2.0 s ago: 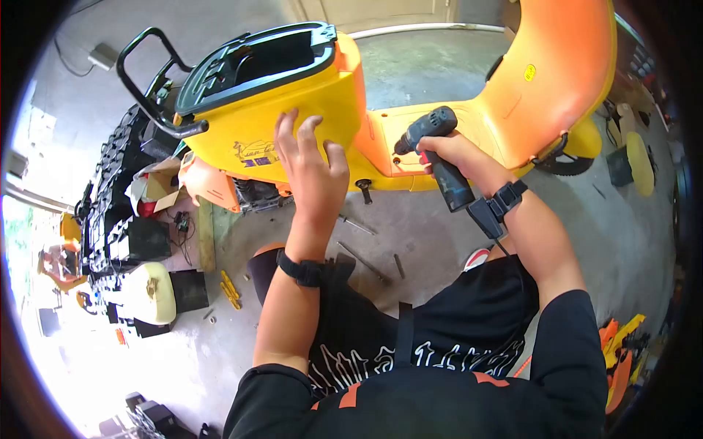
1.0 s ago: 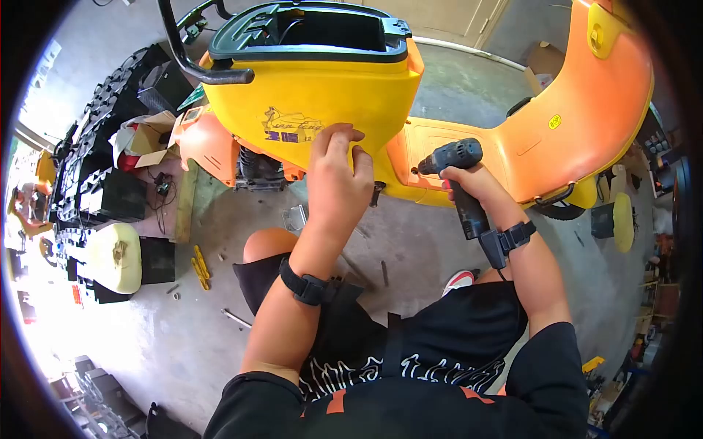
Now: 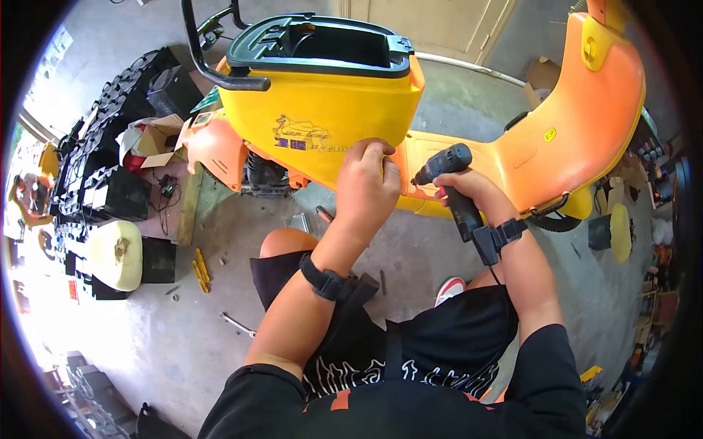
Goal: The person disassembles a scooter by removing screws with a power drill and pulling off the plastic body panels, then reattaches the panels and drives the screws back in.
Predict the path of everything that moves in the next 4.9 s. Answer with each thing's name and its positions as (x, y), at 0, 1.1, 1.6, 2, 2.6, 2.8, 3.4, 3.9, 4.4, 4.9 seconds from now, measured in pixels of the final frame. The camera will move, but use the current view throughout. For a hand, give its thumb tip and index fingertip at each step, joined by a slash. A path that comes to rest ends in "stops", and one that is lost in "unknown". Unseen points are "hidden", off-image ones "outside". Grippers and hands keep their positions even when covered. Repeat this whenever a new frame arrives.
black cordless power drill: (454, 182) (435, 122) (439, 126) (436, 122) (432, 114) (434, 117) (434, 118) (434, 120) (428, 124) (432, 117)
left hand: (386, 160)/(387, 151) (348, 125)/(349, 115) (352, 129)/(354, 118) (356, 133)/(356, 120) (358, 133)/(360, 121) (356, 131)/(358, 121) (354, 129)/(356, 122) (356, 128)/(357, 121) (357, 93)/(362, 75) (361, 74)/(359, 62)
right hand: (436, 182)/(437, 184) (423, 119)/(422, 122) (427, 124)/(423, 127) (421, 119)/(421, 124) (422, 114)/(420, 119) (423, 117)/(421, 121) (425, 118)/(421, 122) (422, 120)/(421, 125) (413, 119)/(415, 124) (417, 114)/(415, 119)

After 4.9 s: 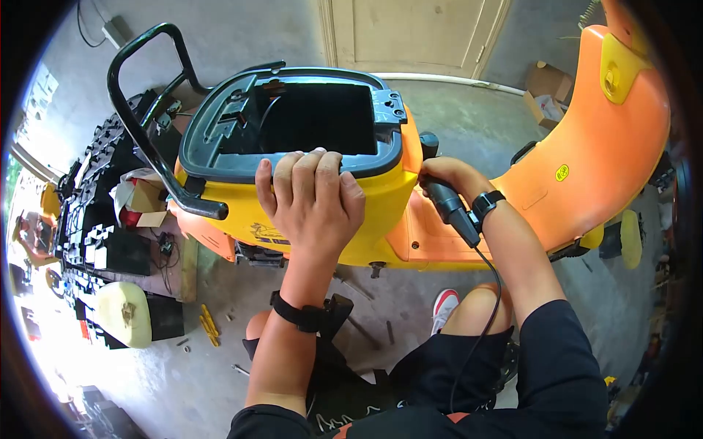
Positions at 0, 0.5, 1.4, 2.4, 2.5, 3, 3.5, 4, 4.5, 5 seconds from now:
black cordless power drill: (433, 176) (432, 188) (446, 229) (456, 252) (455, 249) (453, 244) (453, 247) (449, 238) (449, 237) (453, 242)
left hand: (339, 173)/(335, 155) (341, 172)/(334, 156) (338, 172)/(333, 160) (340, 173)/(334, 161) (340, 173)/(337, 160) (341, 171)/(338, 157) (342, 178)/(341, 159) (343, 179)/(343, 159) (341, 177)/(342, 156) (392, 231)/(405, 221)
right hand: (415, 174)/(414, 178) (414, 182)/(413, 185) (437, 228)/(433, 230) (445, 257)/(441, 255) (441, 252)/(440, 251) (441, 241)/(444, 244) (441, 249)/(441, 247) (437, 242)/(439, 245) (438, 243)/(441, 246) (440, 247)/(440, 248)

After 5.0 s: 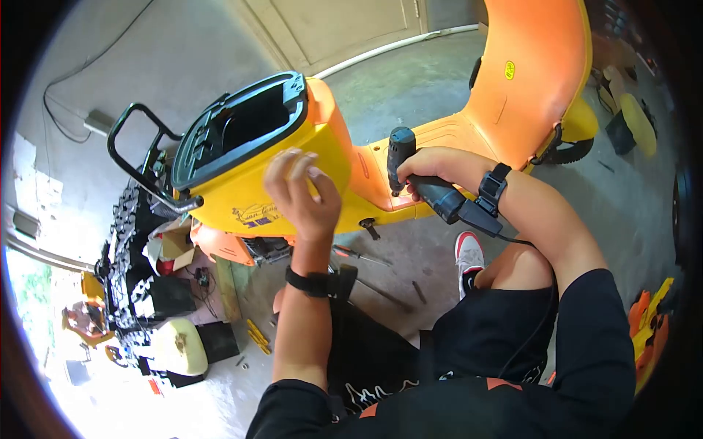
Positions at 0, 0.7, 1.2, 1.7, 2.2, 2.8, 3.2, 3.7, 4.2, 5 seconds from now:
black cordless power drill: (411, 172) (423, 237) (400, 292) (400, 291) (398, 285) stops
long yellow side skirt panel: (417, 211) (417, 211) (417, 211) (417, 211) (417, 211) (417, 211) (417, 211) (417, 211) (417, 211) (469, 196)
left hand: (310, 170)/(310, 157) (290, 167)/(285, 151) (269, 177)/(238, 151) (270, 177)/(239, 150) (360, 215)/(356, 209) (434, 373)/(434, 377) (423, 379)/(420, 382) (437, 293)/(434, 290) (418, 174)/(423, 170) (459, 194)/(466, 177)
right hand: (400, 181)/(404, 183) (431, 245)/(391, 220) (397, 292)/(381, 283) (401, 287)/(388, 271) (409, 260)/(431, 253) (449, 230)/(470, 231) (463, 219)/(478, 227) (470, 301)/(472, 298) (567, 202)/(571, 204) (471, 192)/(484, 186)

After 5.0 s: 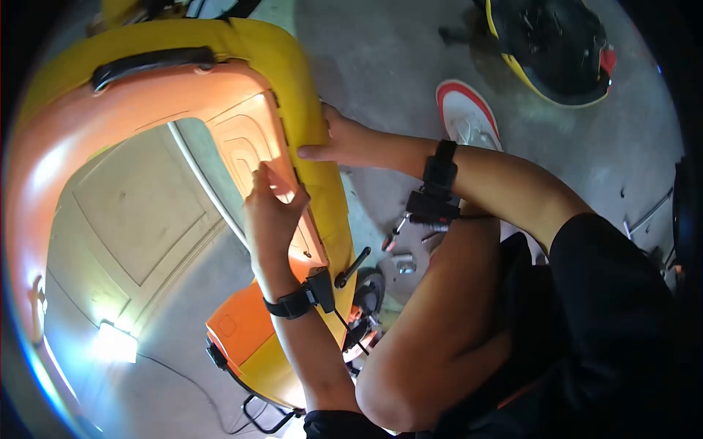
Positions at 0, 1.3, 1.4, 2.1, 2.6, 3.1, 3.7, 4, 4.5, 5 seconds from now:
long yellow side skirt panel: (312, 148) (289, 144) (288, 144) (279, 138) (276, 132) (274, 128) (274, 131) (279, 134) stops
left hand: (301, 187)/(273, 175) (300, 174)/(254, 138) (297, 172)/(253, 142) (291, 152)/(253, 122) (292, 152)/(282, 139) (288, 151)/(254, 125) (284, 133)/(272, 117) (290, 136)/(269, 127) (292, 137)/(264, 116) (315, 187)/(250, 146)
right hand: (301, 153)/(299, 106) (304, 160)/(314, 116) (305, 159)/(314, 115) (301, 150)/(316, 113) (290, 147)/(321, 97) (288, 146)/(317, 99) (297, 140)/(313, 110) (299, 146)/(314, 112) stops

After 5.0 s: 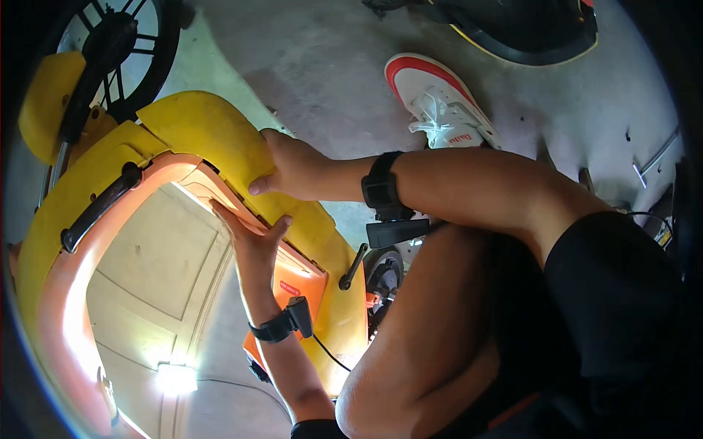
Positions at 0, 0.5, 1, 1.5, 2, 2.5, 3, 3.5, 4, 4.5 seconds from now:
long yellow side skirt panel: (245, 162) (266, 161) (273, 157) (282, 157) (281, 162) (295, 132) (300, 54) stops
left hand: (285, 217)/(215, 200) (298, 248)/(234, 223) (319, 262)/(257, 240) (320, 270)/(270, 251) (316, 271)/(271, 252) (285, 378)/(269, 370) (283, 392)/(285, 389) stops
right hand: (254, 191)/(260, 146) (251, 191)/(261, 149) (250, 191)/(259, 151) (251, 187)/(259, 148) (250, 188)/(258, 152) (255, 177)/(266, 135) (321, 268)/(289, 277) (318, 255)/(293, 261) (310, 259)/(297, 260) (311, 257)/(297, 258)

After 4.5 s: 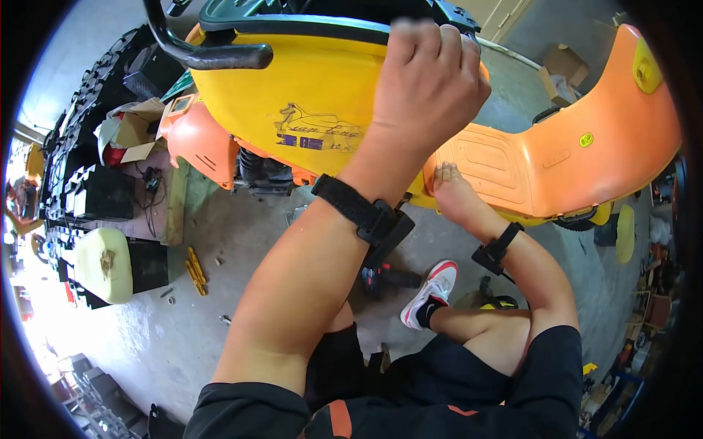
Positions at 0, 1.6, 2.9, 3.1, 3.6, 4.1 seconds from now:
long yellow side skirt panel: (497, 217) (515, 222) (510, 222) (509, 225) (500, 220) (496, 217)
right hand: (443, 191)/(439, 169) (459, 167)/(447, 174) (472, 175)/(448, 185) (469, 178)/(452, 186) (460, 178)/(447, 176) (457, 180)/(445, 183)

